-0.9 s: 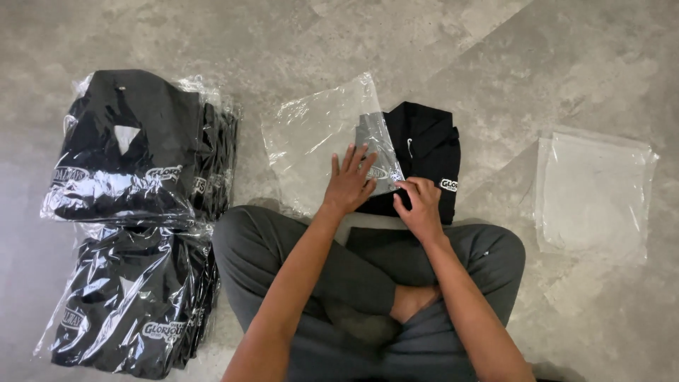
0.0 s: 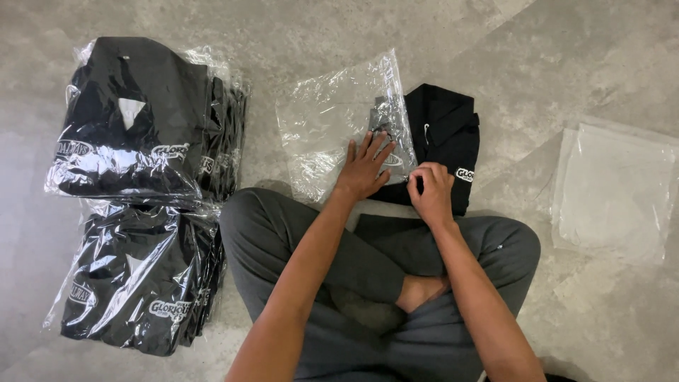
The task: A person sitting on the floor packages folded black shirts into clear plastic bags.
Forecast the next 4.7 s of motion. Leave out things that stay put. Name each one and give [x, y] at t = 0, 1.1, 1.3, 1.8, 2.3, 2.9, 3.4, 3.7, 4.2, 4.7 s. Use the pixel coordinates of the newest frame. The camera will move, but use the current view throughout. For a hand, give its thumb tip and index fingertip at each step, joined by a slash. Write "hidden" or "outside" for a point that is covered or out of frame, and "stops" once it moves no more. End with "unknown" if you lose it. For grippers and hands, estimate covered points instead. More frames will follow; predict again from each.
clear plastic bag: [342, 129] [341, 136] [340, 136] [343, 138] [340, 143] [343, 141] [343, 144] [339, 153] stops
left hand: [389, 172]/[394, 144] [390, 170]/[392, 145] [389, 155]/[388, 126] [392, 158]/[391, 129] [389, 152]/[390, 120] [390, 146]/[391, 116] [389, 148]/[389, 113] [390, 145]/[387, 105] [388, 142]/[384, 106] [383, 175]/[376, 146]
right hand: [412, 177]/[415, 177] [404, 150]/[407, 150] [401, 154]/[402, 153] [431, 152]/[430, 147] [400, 133]/[404, 133] [430, 124]/[427, 123] [400, 108]/[406, 108] [400, 115]/[400, 112] [447, 133]/[441, 135] [452, 143]/[467, 156]

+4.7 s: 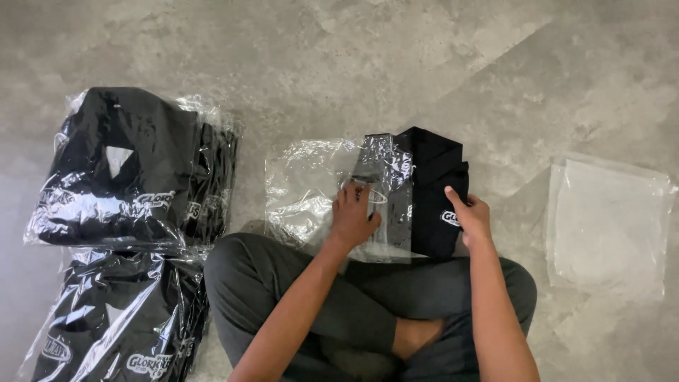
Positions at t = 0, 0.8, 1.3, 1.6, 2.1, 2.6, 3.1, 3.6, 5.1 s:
clear plastic bag: [337, 197] [317, 177] [311, 175] [311, 174] [316, 175] [316, 175] [316, 175] [316, 175] [312, 150]
folded black shirt: [416, 191] [461, 175] [454, 176] [453, 175] [457, 175] [452, 182] [453, 181] [438, 173] [421, 179]
left hand: [377, 216]/[369, 186] [351, 195]/[343, 171] [349, 194]/[339, 172] [349, 191]/[340, 169] [401, 183]/[398, 170] [400, 193]/[396, 193] [405, 194]/[426, 163] [419, 203]/[438, 185] [351, 181]/[339, 161]
right hand: [444, 185]/[460, 196] [515, 181]/[525, 176] [488, 178]/[477, 185] [474, 199]/[487, 184] [483, 176]/[499, 184] [487, 187]/[494, 185] [470, 185]/[492, 179] [437, 193]/[458, 173] [398, 214]/[439, 169]

